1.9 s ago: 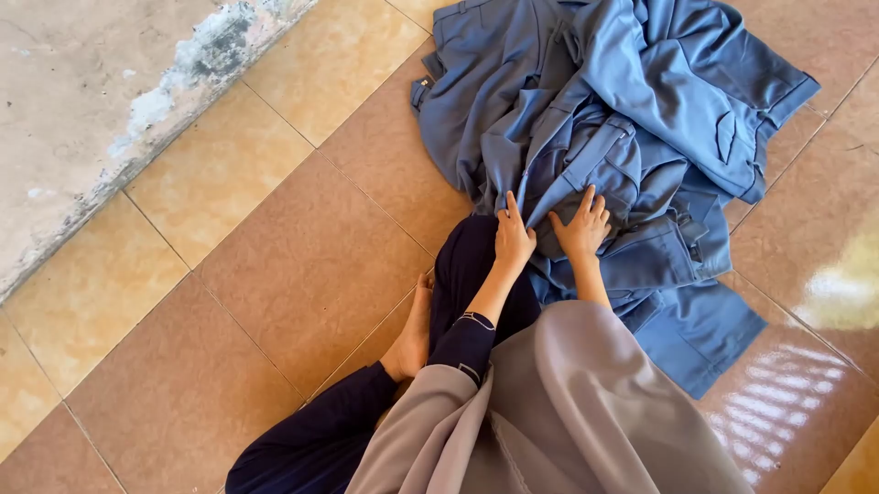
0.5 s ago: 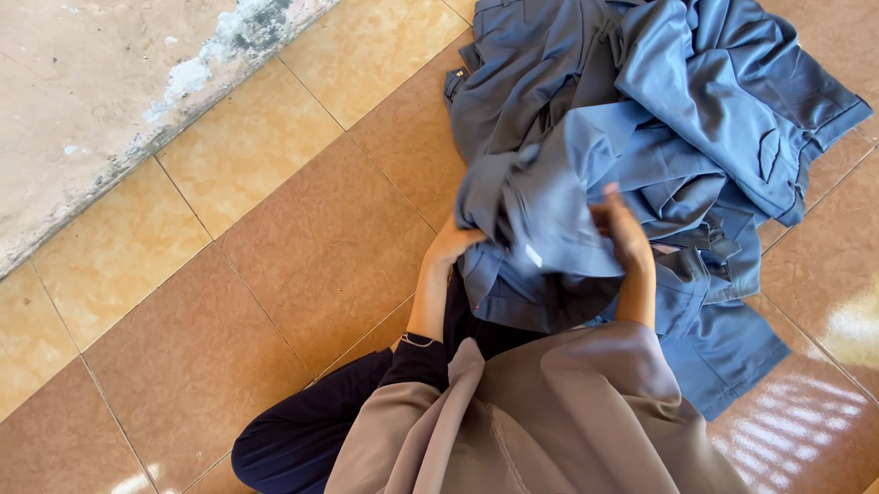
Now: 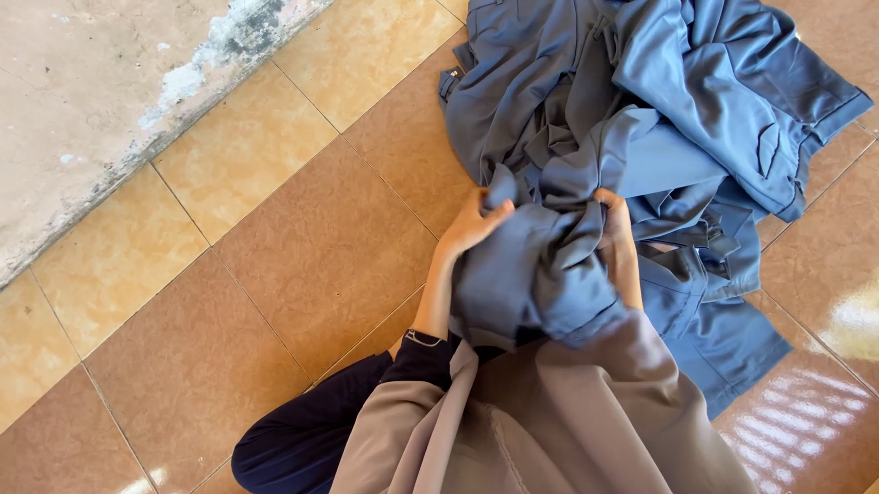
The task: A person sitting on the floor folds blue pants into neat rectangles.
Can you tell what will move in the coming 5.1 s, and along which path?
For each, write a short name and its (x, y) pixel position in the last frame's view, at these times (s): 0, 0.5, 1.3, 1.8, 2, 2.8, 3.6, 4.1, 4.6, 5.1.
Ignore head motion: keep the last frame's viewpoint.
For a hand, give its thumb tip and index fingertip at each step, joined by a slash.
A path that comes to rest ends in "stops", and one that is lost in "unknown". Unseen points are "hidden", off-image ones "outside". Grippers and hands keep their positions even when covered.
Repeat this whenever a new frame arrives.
blue pants: (556, 233) (532, 219) (536, 192) (516, 146) (452, 145) (312, 269) (312, 268) (322, 265) (310, 267) (308, 266)
left hand: (510, 203)/(493, 194) (513, 225)/(503, 193) (503, 192)/(509, 199) (445, 187)/(412, 161) (388, 203)/(345, 185) (329, 314)/(287, 328) (329, 331)/(306, 328) (302, 353)/(293, 365) (281, 340)/(266, 350) (303, 330)/(301, 336)
right hand: (576, 241)/(578, 228) (513, 238)/(515, 219) (571, 195)/(605, 131) (556, 196)/(587, 134) (481, 186)/(500, 125) (348, 294)/(348, 259) (364, 354)/(334, 319) (333, 314)/(358, 290) (348, 274)/(355, 271) (326, 258)/(343, 242)

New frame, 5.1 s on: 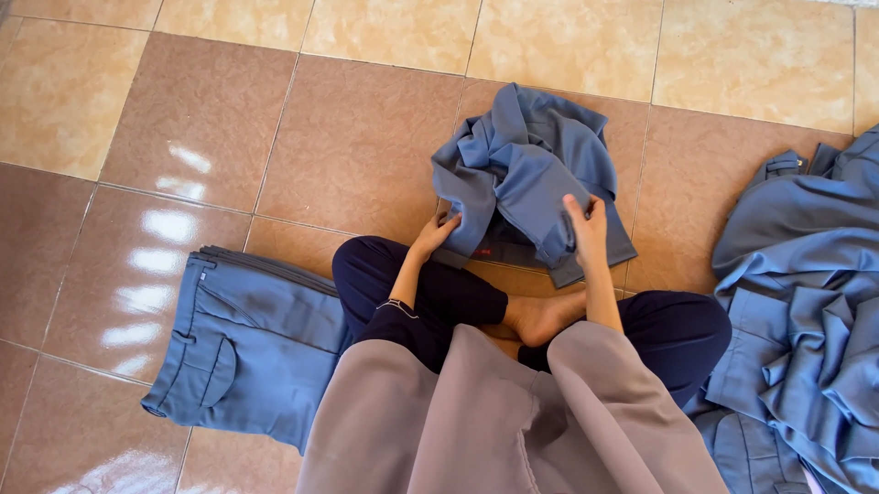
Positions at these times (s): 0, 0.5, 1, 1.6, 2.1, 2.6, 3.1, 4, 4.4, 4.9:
blue pants: (529, 178) (528, 179) (524, 186) (533, 174) (527, 181) (489, 201) (522, 159) (538, 194) (542, 189) (489, 164)
left hand: (465, 213)/(447, 212) (455, 211)/(452, 223) (451, 221)/(426, 192) (508, 232)/(492, 186) (466, 215)/(495, 210) (414, 172)/(447, 175) (367, 137)/(368, 137) (512, 261)/(501, 223) (487, 214)/(503, 192) (430, 132)/(451, 106)
right hand: (566, 194)/(580, 194) (500, 262)/(546, 227) (570, 211)/(580, 182) (498, 211)/(497, 201) (508, 231)/(495, 177) (510, 218)/(505, 189) (678, 134)/(688, 115) (562, 245)/(566, 241) (548, 250)/(557, 240) (570, 244)/(574, 234)

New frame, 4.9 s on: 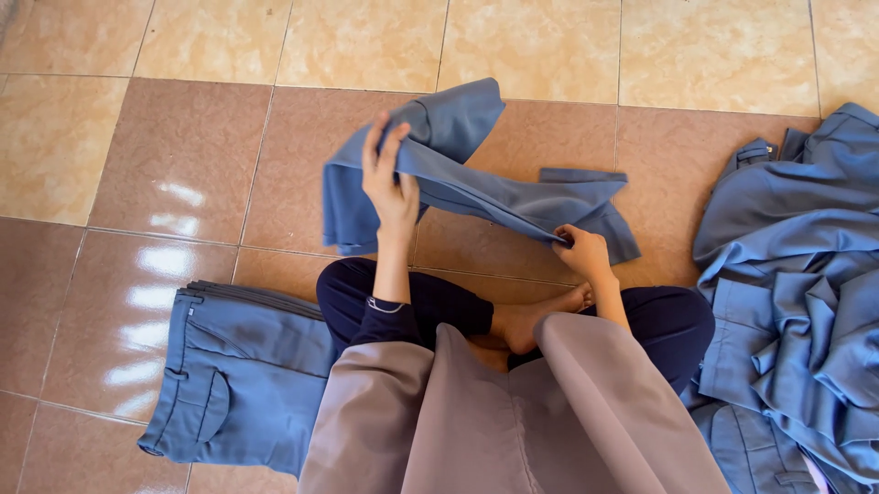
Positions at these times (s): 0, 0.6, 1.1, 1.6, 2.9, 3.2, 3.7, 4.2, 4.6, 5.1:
blue pants: (460, 176) (431, 193) (415, 186) (410, 180) (481, 152) (494, 148) (475, 184) (451, 187) (428, 190) (430, 189)
left hand: (393, 151)/(409, 125) (317, 148)/(326, 119) (327, 148)/(336, 113) (326, 139)/(337, 102) (396, 127)/(320, 82) (335, 185)/(316, 148) (437, 228)/(406, 200) (415, 233)/(372, 202) (424, 234)/(397, 200) (437, 239)/(401, 204)
right hand: (553, 246)/(555, 236) (588, 233)/(587, 215) (544, 261)/(544, 253) (484, 270)/(488, 260) (768, 188)/(787, 162) (714, 219)/(732, 190) (609, 254)/(623, 246) (592, 243)/(599, 249) (572, 229)/(574, 231) (618, 226)/(619, 212)

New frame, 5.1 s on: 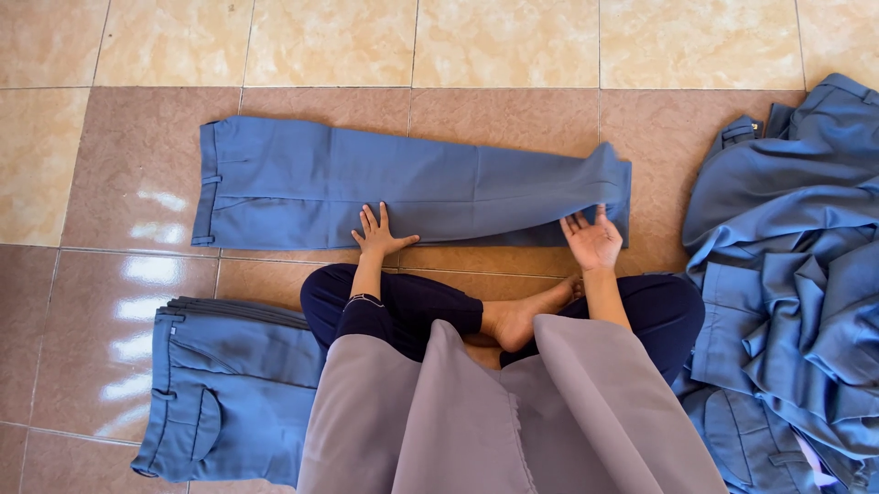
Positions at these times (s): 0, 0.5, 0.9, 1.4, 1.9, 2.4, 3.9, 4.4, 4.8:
blue pants: (409, 187) (412, 188) (409, 183) (410, 183) (409, 183) (409, 187) (415, 191) (394, 190) (379, 189)
left hand: (421, 237)/(382, 203) (421, 237)/(383, 202) (429, 241)/(423, 227) (429, 240)/(426, 232) (424, 237)/(419, 232) (427, 251)/(423, 248) (526, 219)/(528, 231) (415, 212)/(422, 203) (392, 226)/(376, 206)
right hand: (602, 215)/(602, 200) (612, 232)/(618, 229) (621, 233)/(636, 235) (633, 231)/(631, 226) (632, 230)/(636, 230) (626, 235)/(638, 236) (518, 244)/(525, 231) (532, 232)/(551, 206) (508, 251)/(512, 225)

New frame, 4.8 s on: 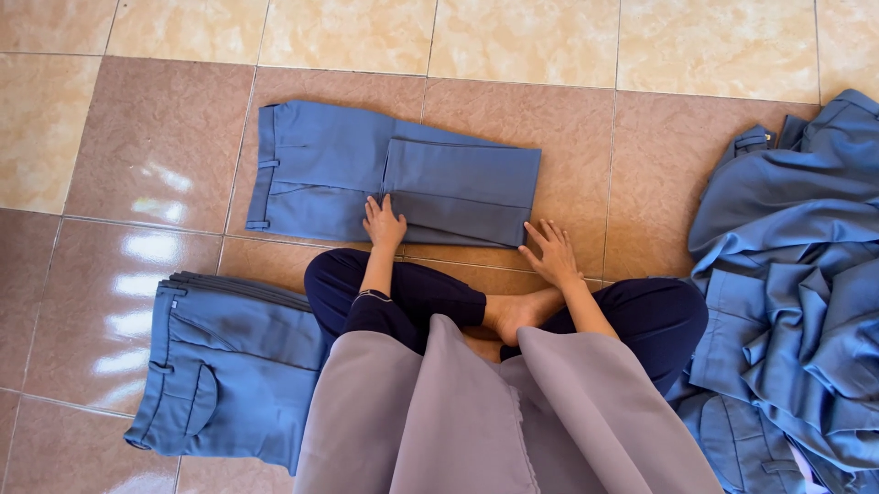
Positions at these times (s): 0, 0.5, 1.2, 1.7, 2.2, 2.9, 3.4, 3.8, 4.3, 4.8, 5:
blue pants: (391, 178) (394, 177) (518, 188) (526, 193) (507, 193) (488, 190) (469, 187) (472, 174) (471, 166) (491, 179) (490, 180)
left hand: (402, 216)/(387, 195) (414, 220)/(401, 198) (429, 215)/(403, 190) (440, 223)/(416, 193) (467, 221)/(464, 214) (443, 200)/(437, 199) (468, 261)/(453, 207) (411, 215)/(404, 183) (457, 248)/(458, 221) (439, 230)/(425, 218) (442, 229)/(427, 226)
right hand: (518, 247)/(523, 222) (523, 234)/(522, 225) (693, 216)/(689, 195) (598, 216)/(606, 196) (532, 235)/(534, 238) (546, 225)/(560, 209) (540, 245)/(522, 222) (492, 275)/(495, 260) (534, 237)/(534, 218) (534, 238)/(550, 227) (530, 237)/(546, 228)

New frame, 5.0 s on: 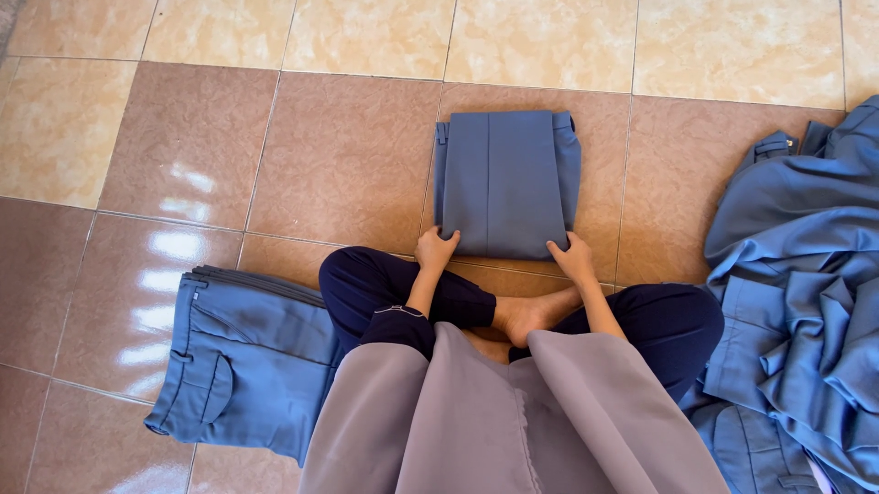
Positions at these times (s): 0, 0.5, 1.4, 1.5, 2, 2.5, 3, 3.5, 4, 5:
blue pants: (505, 184) (505, 188) (505, 188) (507, 189) (505, 192) (505, 198) (504, 198) (504, 198) (504, 196) (600, 138)
left hand: (457, 231)/(442, 229) (469, 235)/(452, 224) (467, 224)/(460, 226) (468, 228)/(461, 231) (468, 245)/(449, 240) (469, 218)/(449, 223) (462, 204)/(452, 207) (468, 257)/(454, 241) (467, 260)/(444, 235) (566, 256)/(565, 252)
right hand: (545, 241)/(561, 232) (544, 236)/(559, 226) (541, 233)/(548, 232) (541, 235)/(547, 238) (538, 244)/(540, 238) (546, 243)/(551, 244) (550, 235)/(554, 229) (553, 238)/(562, 232) (548, 244)/(567, 226) (511, 200)/(522, 155)

